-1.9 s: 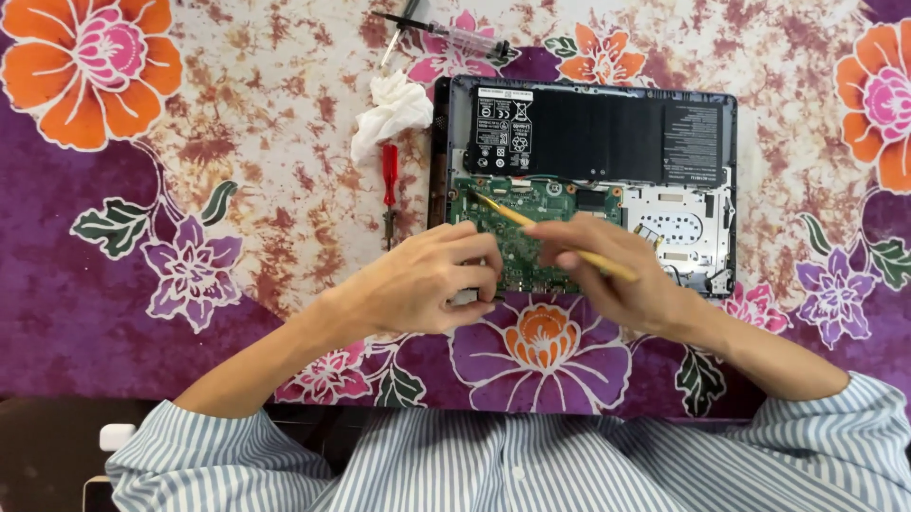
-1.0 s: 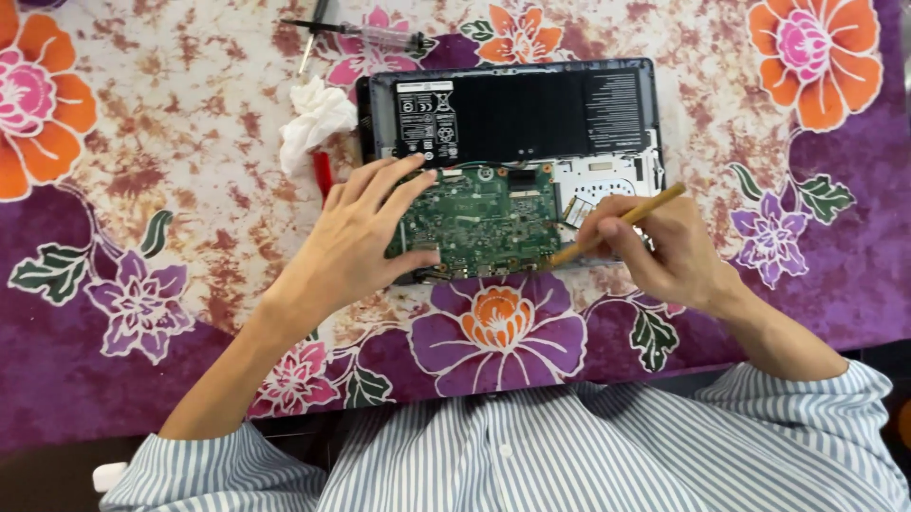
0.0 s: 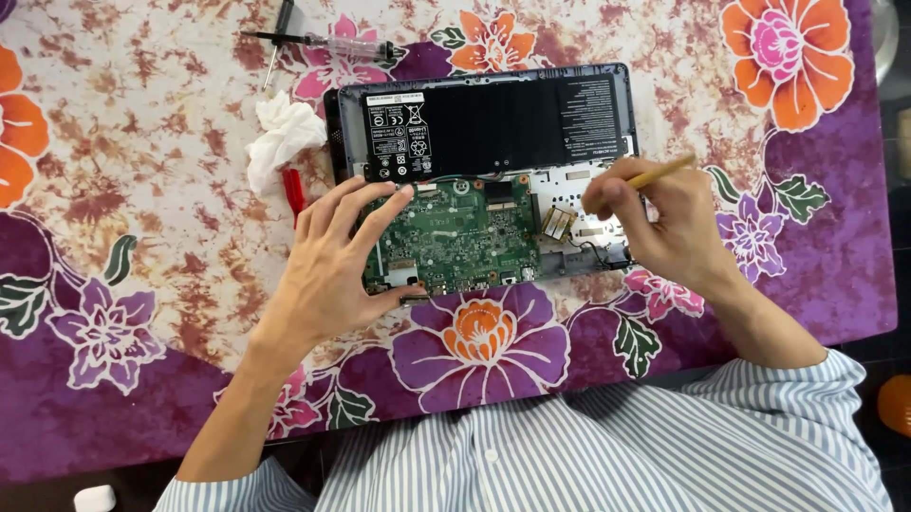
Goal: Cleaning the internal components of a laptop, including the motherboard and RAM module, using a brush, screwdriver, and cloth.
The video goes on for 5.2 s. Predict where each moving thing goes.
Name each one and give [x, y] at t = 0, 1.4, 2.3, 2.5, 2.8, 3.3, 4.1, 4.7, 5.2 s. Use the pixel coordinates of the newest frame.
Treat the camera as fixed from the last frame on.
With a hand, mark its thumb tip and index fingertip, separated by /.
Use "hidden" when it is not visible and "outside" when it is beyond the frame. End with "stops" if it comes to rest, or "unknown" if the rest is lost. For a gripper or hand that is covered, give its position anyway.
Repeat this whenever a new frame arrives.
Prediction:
yellow-handled brush: [623, 188] [598, 187] [604, 190] [603, 192] [608, 198] [609, 228] [601, 218] [608, 216] [631, 191]
left hand: [427, 292]/[407, 192] [399, 293]/[391, 197] [381, 244]/[352, 168] [379, 238]/[353, 163] [376, 219]/[356, 167] [369, 229]/[345, 171] [377, 230]/[360, 184] [375, 232]/[363, 193] [376, 231]/[364, 193]
right hand: [607, 181]/[586, 202] [588, 178]/[573, 193] [598, 186]/[574, 193] [595, 184]/[571, 194] [600, 194]/[574, 199] [598, 220]/[575, 238] [597, 212]/[571, 222] [592, 212]/[571, 222] [628, 185]/[603, 191]

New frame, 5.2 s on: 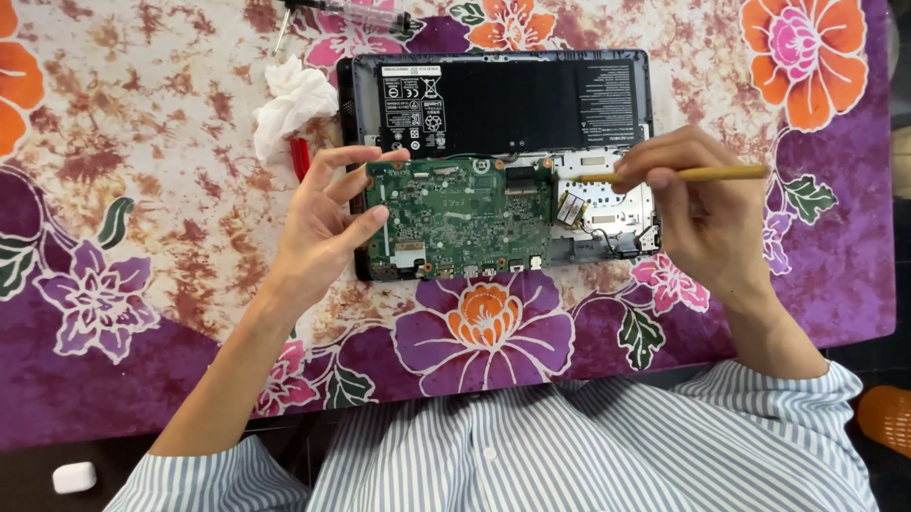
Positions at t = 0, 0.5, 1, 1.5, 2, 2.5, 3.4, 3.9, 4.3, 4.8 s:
yellow-handled brush: [656, 175] [581, 233] [500, 244] [474, 240] [507, 262] [479, 307] [621, 273] [676, 239] [657, 244] [673, 209]
green laptop motherboard: [460, 216] [457, 219] [442, 228] [448, 232] [450, 234] [450, 232] [471, 224] stops
left hand: [390, 205]/[380, 164] [389, 206]/[382, 166] [382, 214]/[372, 156] [367, 211]/[372, 159] [375, 208]/[371, 169] [374, 206]/[372, 169] [400, 222]/[381, 159] stops
right hand: [654, 168]/[625, 175] [572, 235]/[543, 241] [482, 252]/[458, 249] [465, 244]/[439, 240] [495, 274]/[481, 267] [472, 329]/[450, 309] [591, 284]/[572, 285] [666, 236]/[641, 230] [641, 241]/[614, 249] [661, 202]/[635, 201]

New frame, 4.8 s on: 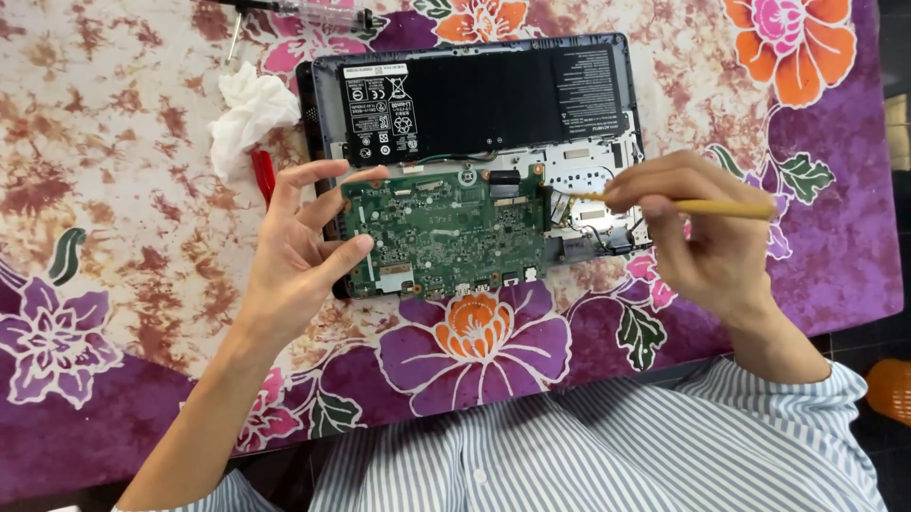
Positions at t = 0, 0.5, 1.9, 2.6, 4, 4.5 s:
yellow-handled brush: [659, 203] [628, 208] [633, 251] [522, 275] [489, 253] [473, 247]
green laptop motherboard: [446, 230] [445, 232] [449, 239] [442, 245] [441, 247] [433, 248]
right hand: [645, 196]/[618, 197] [619, 207]/[593, 206] [599, 253]/[583, 243] [509, 288]/[485, 285] [487, 271]/[456, 249] [454, 258]/[431, 247]

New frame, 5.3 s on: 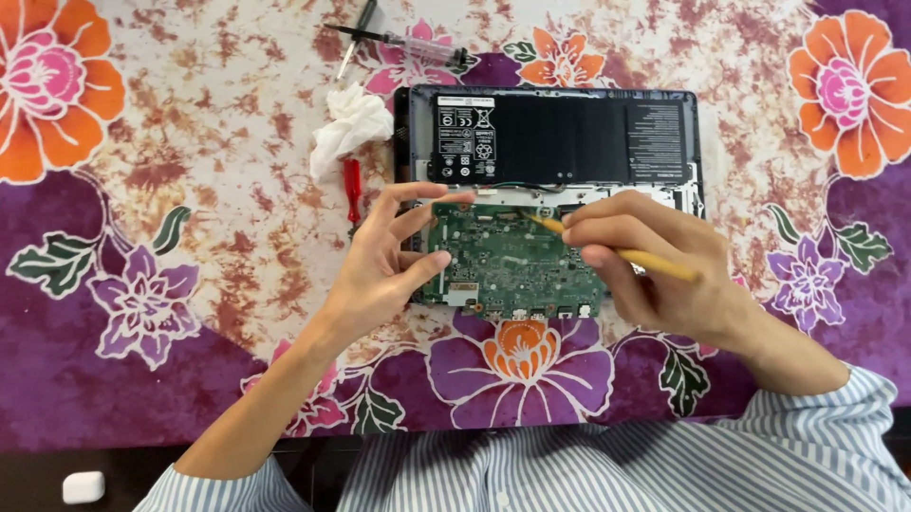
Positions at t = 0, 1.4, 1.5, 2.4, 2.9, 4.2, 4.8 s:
yellow-handled brush: [608, 246] [702, 272] [761, 265] [682, 296] [713, 249] [725, 350] [682, 300]
green laptop motherboard: [518, 259] [524, 258] [523, 258] [522, 255] [524, 244] [549, 255] [511, 238]
left hand: [451, 254]/[446, 203] [454, 250]/[449, 201] [454, 249]/[452, 203] [454, 249]/[450, 200] [446, 239]/[435, 193] [399, 252]/[448, 239] [441, 246]/[435, 201]
right hand: [592, 253]/[575, 239] [679, 273]/[660, 279] [718, 251]/[698, 247] [652, 302]/[629, 311] [707, 241]/[681, 262] [654, 321]/[674, 341] [670, 313]/[641, 287]

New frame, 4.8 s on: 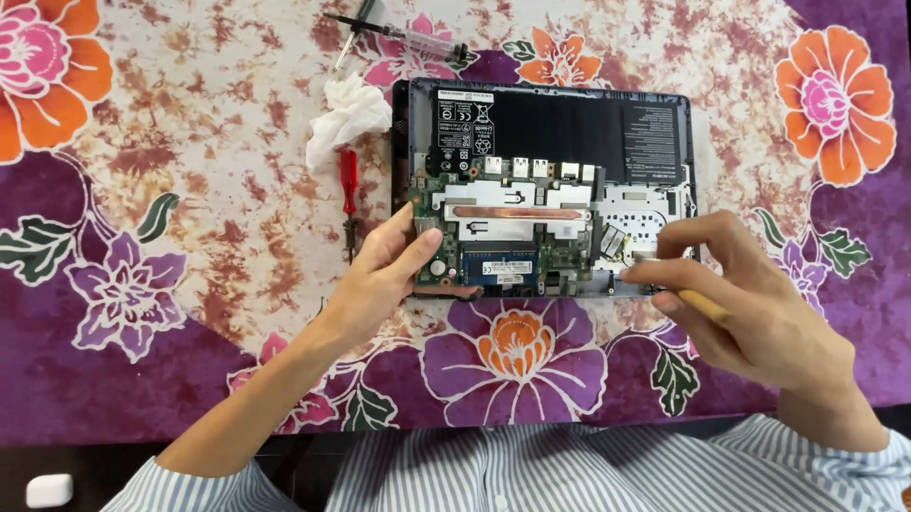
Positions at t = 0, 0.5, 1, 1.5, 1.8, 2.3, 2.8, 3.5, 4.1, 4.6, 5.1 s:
yellow-handled brush: [672, 289] [645, 250] [665, 283] [693, 250] [658, 228] [597, 224] [606, 213] [630, 209] [639, 231] [663, 209] [655, 206]
left hand: [435, 233]/[428, 190] [434, 229]/[443, 184] [434, 227]/[436, 183] [428, 237]/[407, 197] [427, 244]/[404, 207] [434, 241]/[413, 200] [432, 243]/[410, 205] [429, 242]/[405, 203] [434, 239]/[432, 191] [427, 247]/[402, 210] [428, 249]/[403, 211]
right hand: [660, 302]/[632, 277] [626, 258]/[604, 244] [642, 294]/[614, 286] [663, 259]/[630, 255] [643, 236]/[616, 216] [577, 233]/[556, 221] [588, 221]/[567, 206] [596, 213]/[580, 199] [608, 240]/[584, 215] [629, 209]/[607, 196] [614, 204]/[600, 190]

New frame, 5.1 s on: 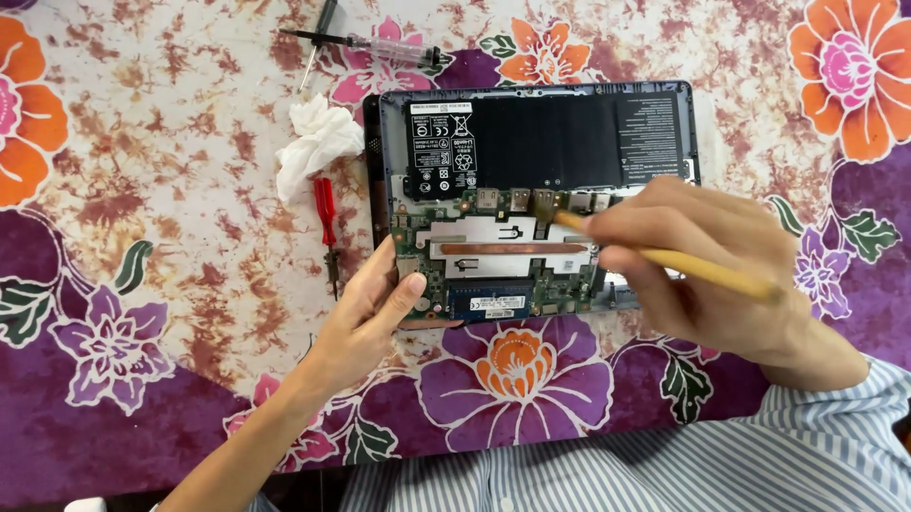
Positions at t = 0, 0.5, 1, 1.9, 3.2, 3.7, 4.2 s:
yellow-handled brush: [653, 253] [659, 244] [670, 229] [678, 223] [715, 234] [701, 248] [695, 252]
left hand: [416, 283]/[390, 236] [418, 282]/[403, 226] [415, 280]/[385, 232] [415, 281]/[386, 230] [414, 279]/[412, 279] [413, 276]/[392, 222] [405, 280]/[371, 236]
right hand: [606, 254]/[591, 231] [613, 245]/[600, 234] [624, 232]/[614, 219] [628, 217]/[647, 229] [668, 233]/[666, 224] [664, 250]/[661, 241] [663, 262]/[664, 249]

